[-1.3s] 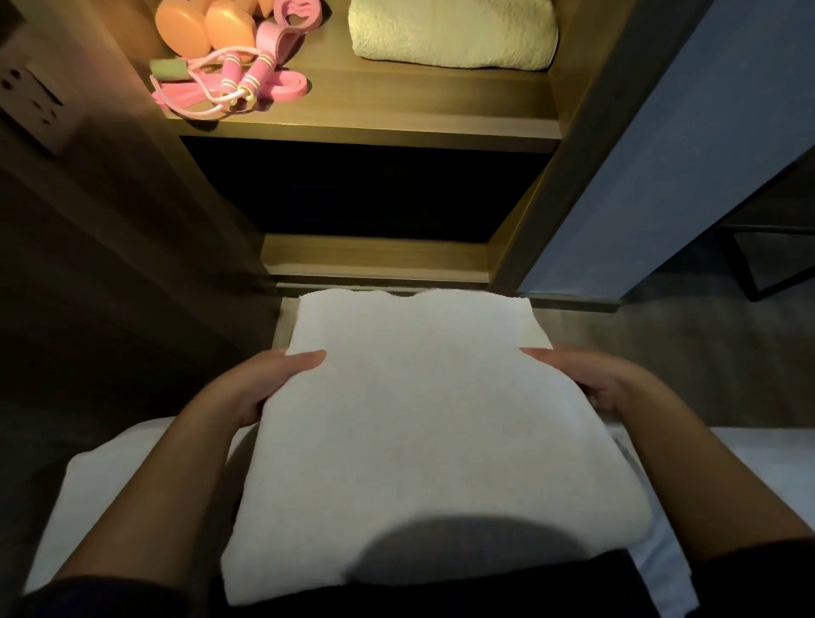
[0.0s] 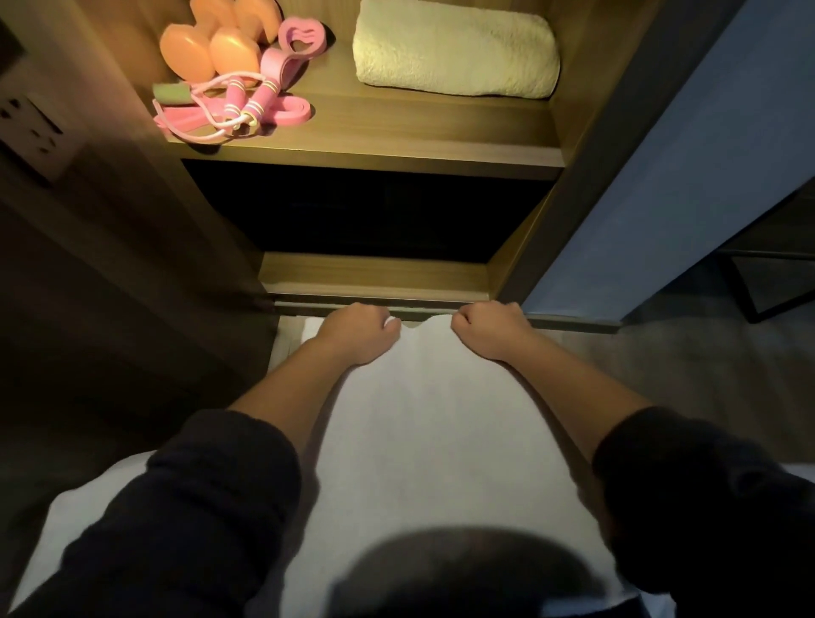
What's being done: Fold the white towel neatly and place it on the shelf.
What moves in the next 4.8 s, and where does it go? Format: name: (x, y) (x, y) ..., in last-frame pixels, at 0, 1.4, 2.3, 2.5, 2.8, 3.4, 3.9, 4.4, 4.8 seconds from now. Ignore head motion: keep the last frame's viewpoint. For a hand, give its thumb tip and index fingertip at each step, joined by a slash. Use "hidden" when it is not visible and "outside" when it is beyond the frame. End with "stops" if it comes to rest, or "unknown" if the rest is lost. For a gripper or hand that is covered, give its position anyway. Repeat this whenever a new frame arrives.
white towel: (439, 459) (423, 428) (433, 429) (432, 431) (428, 429) (432, 429) (410, 429) (419, 432) (419, 434)
left hand: (393, 319)/(382, 334) (396, 362)/(395, 324) (292, 512)/(305, 436) (301, 496)/(321, 417) (287, 504)/(288, 429) (320, 454)/(335, 447) (255, 452)/(248, 493) (330, 461)/(315, 402) (364, 419)/(347, 365)
right hand: (457, 312)/(460, 328) (436, 347)/(443, 314) (326, 399)/(313, 365) (330, 394)/(314, 364) (330, 391)/(316, 358) (325, 400)/(318, 356) (330, 382)/(314, 353) (337, 397)/(332, 354) (507, 429)/(509, 383)

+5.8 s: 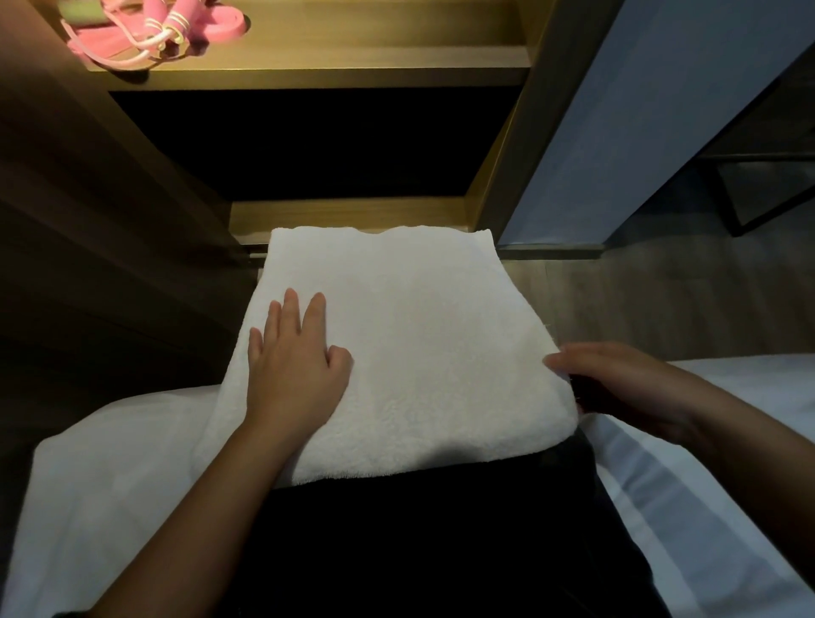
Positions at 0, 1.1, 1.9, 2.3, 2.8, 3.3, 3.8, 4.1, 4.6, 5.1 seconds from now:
white towel: (388, 353) (389, 354) (391, 346) (393, 342) (397, 339) (390, 347) (386, 353) (390, 353) stops
left hand: (335, 338)/(317, 289) (342, 332)/(323, 286) (513, 351)/(547, 354) (489, 356)/(479, 357) (487, 354)/(503, 338) (483, 330)/(482, 290) (490, 323)/(490, 284) (492, 325)/(493, 288) (493, 320)/(495, 287) (487, 315)/(494, 287)
right hand: (544, 363)/(529, 375) (564, 415)/(536, 387) (539, 415)/(534, 392) (561, 430)/(542, 392) (549, 427)/(551, 413) (562, 440)/(557, 402) (532, 413)/(513, 381) (539, 395)/(490, 393) (543, 379)/(485, 387) (512, 349)/(460, 373)

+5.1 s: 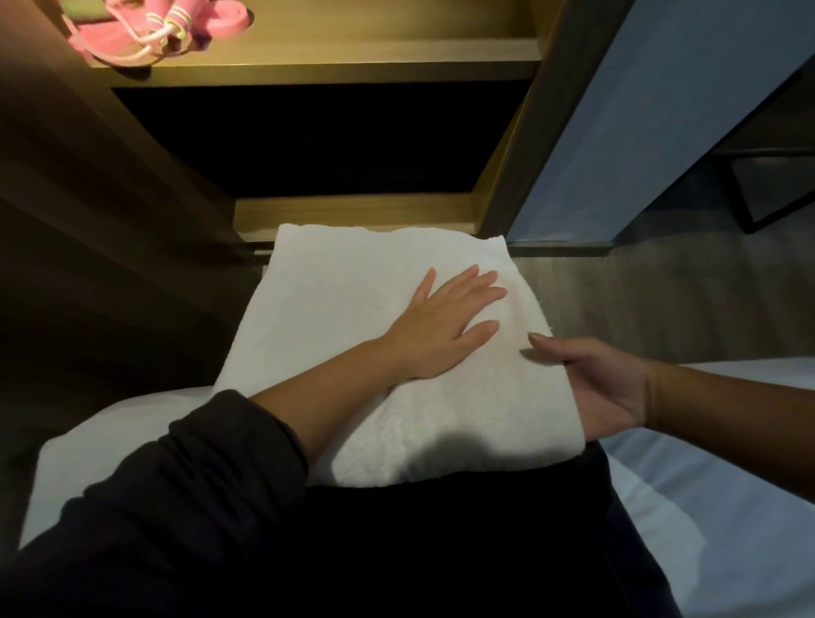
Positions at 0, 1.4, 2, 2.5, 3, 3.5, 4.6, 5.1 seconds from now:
white towel: (401, 354) (401, 355) (393, 357) (390, 364) (397, 366) (407, 378) (410, 368) (406, 370)
left hand: (496, 318)/(503, 288) (490, 316)/(502, 290) (485, 319)/(485, 281) (402, 373)/(396, 322) (302, 316)/(265, 303) (272, 284)/(260, 302) (279, 232)/(273, 249) (270, 232)/(264, 241)
right hand: (523, 356)/(469, 379) (568, 400)/(529, 412) (575, 342)/(563, 347) (435, 396)/(447, 326) (484, 303)/(501, 298) (499, 259)/(501, 281) (477, 229)/(482, 248) (483, 212)/(492, 220)

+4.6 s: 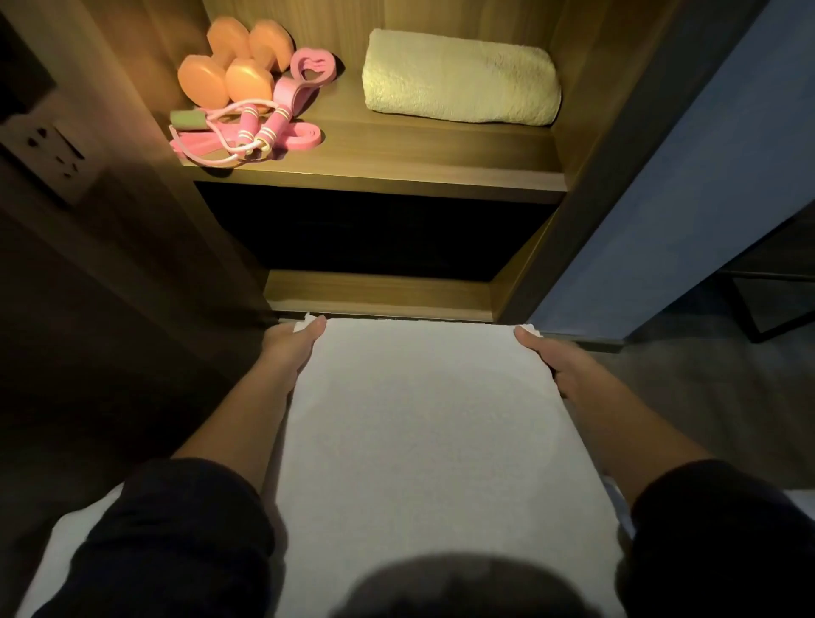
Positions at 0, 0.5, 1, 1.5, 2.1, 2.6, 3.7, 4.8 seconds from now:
white towel: (436, 465) (432, 467) (430, 455) (423, 447) (424, 457) (428, 465) (444, 490) (438, 464)
left hand: (323, 318)/(313, 331) (315, 318)/(306, 323) (320, 315)/(307, 336) (308, 368)/(298, 387) (302, 433)/(296, 446) (272, 472)/(276, 466) (301, 565)/(335, 547) (332, 377)/(312, 378)
right hand: (508, 332)/(511, 348) (514, 317)/(521, 323) (516, 316)/(524, 340) (536, 365)/(537, 387) (550, 427)/(548, 449) (585, 475)/(579, 448) (597, 542)/(568, 526) (565, 413)/(558, 427)

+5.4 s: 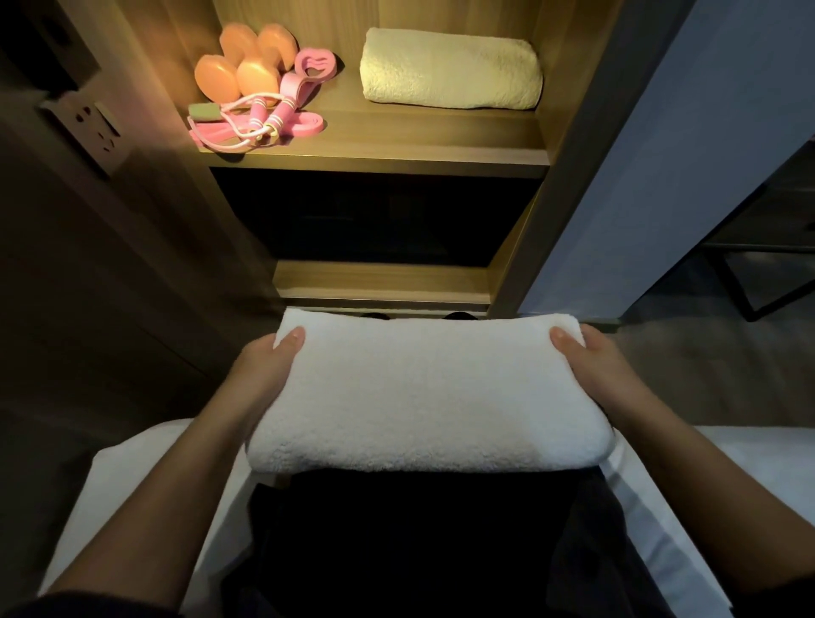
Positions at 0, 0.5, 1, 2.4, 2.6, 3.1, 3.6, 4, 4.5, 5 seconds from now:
white towel: (430, 392) (429, 386) (427, 387) (429, 366) (430, 360) (435, 349) (431, 344) (429, 346) (426, 345) (426, 336)
left hand: (299, 325)/(305, 343) (318, 320)/(302, 348) (312, 353)/(319, 390) (368, 426)/(372, 342) (366, 415)/(371, 337) (352, 394)/(362, 335) (342, 386)/(353, 337) (338, 375)/(339, 346) (385, 394)/(403, 313) (404, 363)/(409, 324)
right hand: (556, 324)/(551, 326) (534, 319)/(535, 336) (546, 339)/(532, 371) (394, 356)/(388, 316) (407, 413)/(410, 326) (463, 372)/(453, 346) (465, 380)/(454, 337) (512, 385)/(504, 349) (512, 388)/(495, 330) (471, 362)/(454, 332)

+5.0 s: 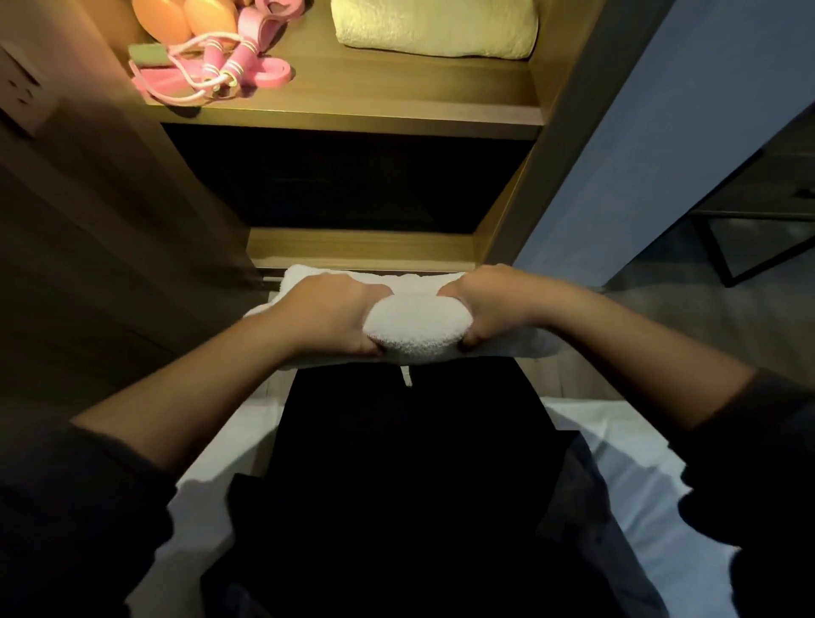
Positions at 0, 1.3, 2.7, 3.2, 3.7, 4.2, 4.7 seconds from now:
white towel: (410, 319) (412, 348) (416, 345) (412, 351) (414, 346) (411, 342) (415, 338)
left hand: (386, 349)/(392, 306) (388, 264)/(376, 290) (322, 285)/(315, 319) (307, 297)/(283, 312) (309, 282)/(290, 294) (305, 325)/(306, 360) (290, 318)/(271, 348)
right hand: (458, 346)/(439, 314) (428, 267)/(437, 283) (501, 289)/(491, 323) (514, 287)/(505, 319) (510, 283)/(509, 296) (517, 319)/(507, 345) (516, 325)/(517, 345)

